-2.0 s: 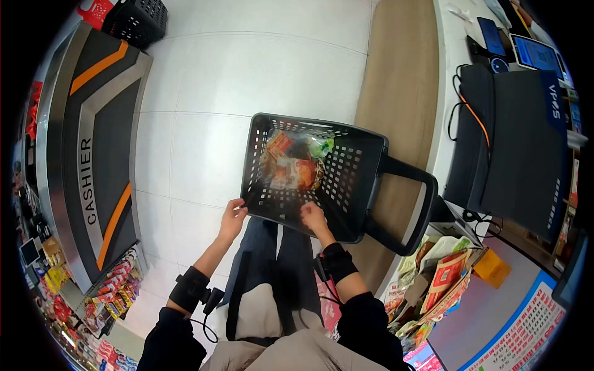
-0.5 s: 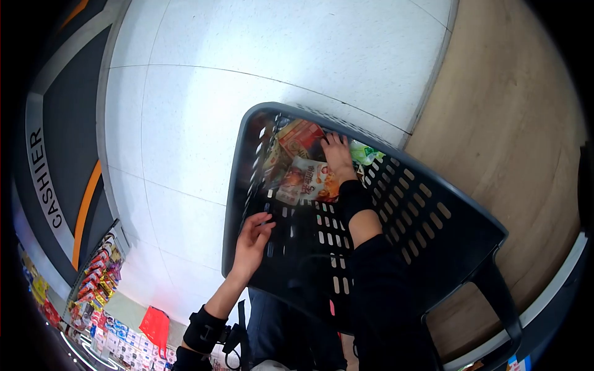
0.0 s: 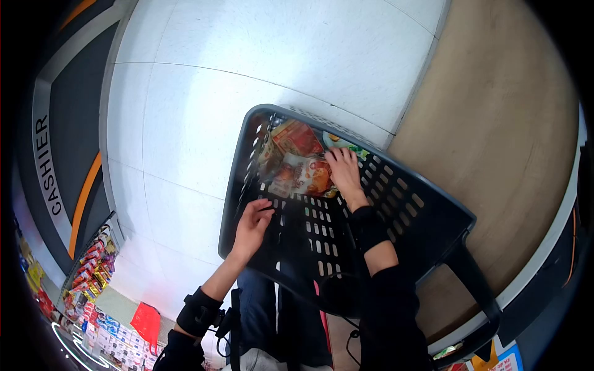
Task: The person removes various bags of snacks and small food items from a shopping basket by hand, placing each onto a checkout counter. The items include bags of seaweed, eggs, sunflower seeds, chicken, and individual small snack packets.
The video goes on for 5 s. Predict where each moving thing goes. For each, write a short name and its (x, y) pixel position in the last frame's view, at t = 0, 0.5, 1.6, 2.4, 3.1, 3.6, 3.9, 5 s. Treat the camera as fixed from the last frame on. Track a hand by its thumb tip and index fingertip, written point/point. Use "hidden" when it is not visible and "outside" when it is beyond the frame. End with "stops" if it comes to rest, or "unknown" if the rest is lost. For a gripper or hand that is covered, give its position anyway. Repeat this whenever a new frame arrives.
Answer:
clear bag of dark melon seeds with green lettering: (310, 163) (311, 207) (272, 203) (251, 295) outside outside outside outside
white and red bag of roasted chicken wings: (304, 176) (304, 176) (307, 175) (351, 186) outside outside outside outside
left hand: (268, 215)/(266, 202) (278, 223)/(261, 204) (255, 231)/(253, 233) (230, 308)/(227, 304) outside unknown
right hand: (332, 164)/(330, 156) (351, 197)/(355, 198) (309, 164)/(309, 159) (349, 220)/(356, 209) outside outside outside outside

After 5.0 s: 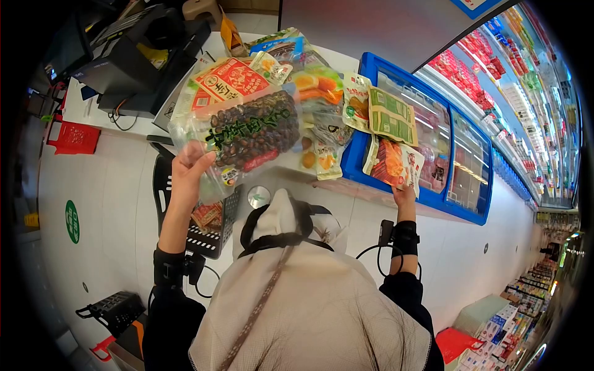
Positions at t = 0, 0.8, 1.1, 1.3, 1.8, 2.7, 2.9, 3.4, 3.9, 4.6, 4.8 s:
clear bag of dark melon seeds with green lettering: (243, 137) (317, 169) (382, 136) (408, 141) (408, 161) (397, 150) stops
white and red bag of roasted chicken wings: (394, 164) (379, 168) stops
left hand: (212, 155)/(210, 151) (283, 167)/(284, 159) (274, 141)/(287, 140) (261, 142)/(274, 141) (250, 145)/(261, 143) (240, 152)/(249, 149) (233, 147)/(243, 143) (173, 179)/(177, 173) (132, 270)/(136, 264) (143, 293)/(145, 288) (154, 284)/(157, 280)
right hand: (407, 180)/(402, 176) (365, 167)/(359, 154) (406, 164)/(401, 152) (414, 170)/(409, 161) (407, 174)/(406, 169) (396, 163)/(387, 176) (410, 155)/(400, 163) (298, 111)/(290, 123) (177, 173)/(181, 184) (172, 214)/(177, 217) (184, 211)/(188, 213)

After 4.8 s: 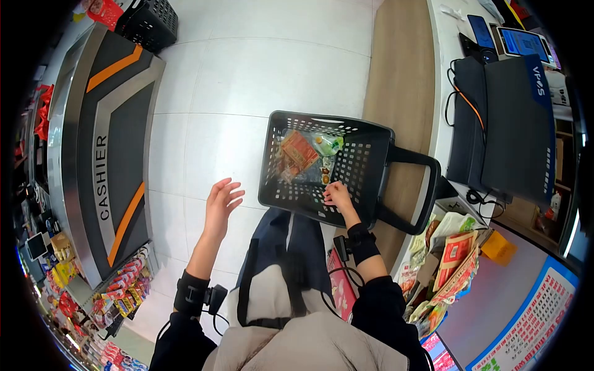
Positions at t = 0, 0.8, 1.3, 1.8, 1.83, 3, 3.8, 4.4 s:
round green and white bag of eggs: (327, 145) (327, 145) (324, 147) (324, 151) (324, 151) (350, 190) (431, 293) (423, 335)
left hand: (227, 186)/(231, 180) (274, 164)/(275, 163) (283, 165)/(284, 164) (280, 163)/(282, 162) (281, 163)/(282, 162) (277, 199)/(277, 182) (414, 340)/(430, 307) (398, 364)/outside
right hand: (329, 185)/(326, 188) (329, 151)/(331, 145) (331, 140)/(333, 142) (331, 140)/(332, 140) (331, 141)/(332, 141) (378, 217)/(375, 219) (434, 344)/(440, 329) outside/(428, 354)

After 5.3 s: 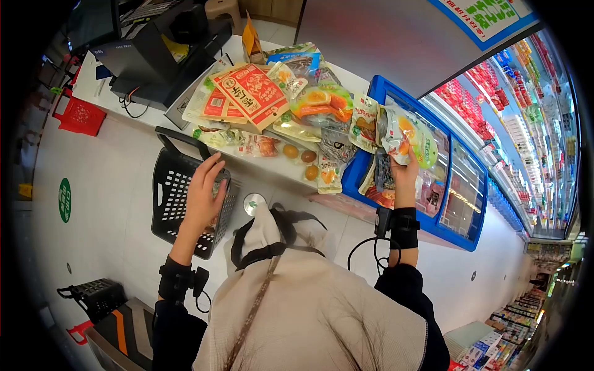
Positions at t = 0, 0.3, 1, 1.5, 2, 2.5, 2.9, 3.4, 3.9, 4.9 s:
round green and white bag of eggs: (407, 136) (400, 136) (397, 138) (390, 133) stops
left hand: (222, 181)/(221, 163) (207, 184)/(199, 163) (216, 186)/(209, 165) (190, 209)/(176, 193) (156, 255)/(141, 248) (137, 263)/(125, 258) (142, 266)/(131, 264) (154, 255)/(143, 254) (171, 254)/(163, 254) (186, 239)/(181, 238)
right hand: (410, 147)/(405, 139) (400, 144)/(399, 139) (418, 151)/(423, 148) (302, 108)/(299, 95) (202, 194)/(199, 192) (184, 204)/(181, 203) (181, 204)/(182, 204) (192, 201)/(194, 202) (202, 210)/(204, 209) (197, 212)/(192, 207)

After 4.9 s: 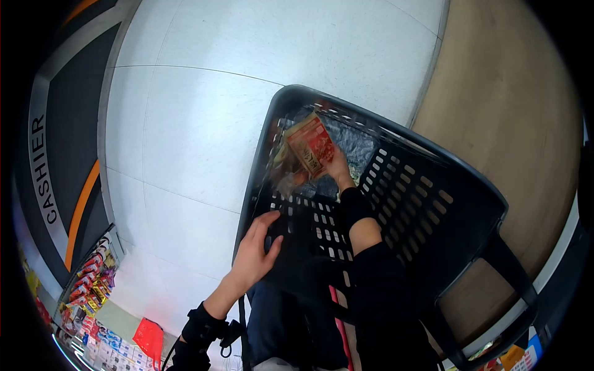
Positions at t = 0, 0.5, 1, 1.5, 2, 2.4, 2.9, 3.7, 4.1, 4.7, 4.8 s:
red and tan bag of sunflower seeds: (311, 145) (311, 146) (311, 154) (351, 193) outside hidden hidden hidden hidden outside outside
left hand: (280, 238)/(277, 215) (286, 222)/(285, 198) (288, 235)/(286, 211) (326, 351)/(330, 331) unknown
right hand: (321, 157)/(331, 140) (311, 137)/(321, 126) (319, 145)/(324, 134) (368, 192)/(375, 181) outside/(489, 365) unknown

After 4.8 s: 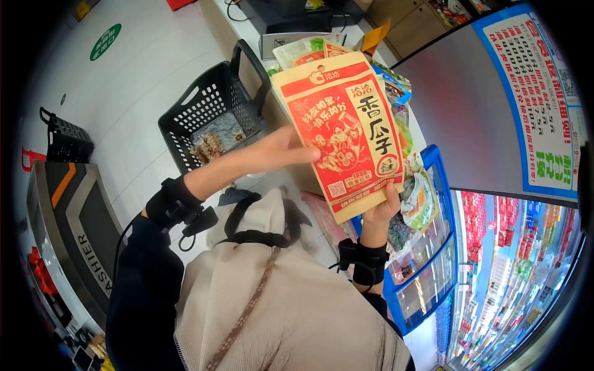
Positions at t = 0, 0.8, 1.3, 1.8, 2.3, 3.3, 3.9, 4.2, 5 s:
red and tan bag of sunflower seeds: (342, 135) (373, 164) (439, 189) (416, 183) (410, 180) (403, 185) stops
left hand: (318, 155)/(328, 131) (369, 162)/(365, 141) (349, 140)/(350, 128) (331, 144)/(332, 134) (330, 146)/(331, 137) (318, 138)/(320, 129) (285, 130)/(286, 123) (197, 133)/(201, 127) (132, 124)/(137, 121)
right hand: (397, 185)/(386, 158) (387, 195)/(389, 172) (443, 210)/(448, 205) (425, 194)/(428, 192) (417, 190)/(422, 191) (440, 197)/(449, 204) (424, 175)/(430, 168) (296, 137)/(295, 130) (212, 131)/(217, 125)

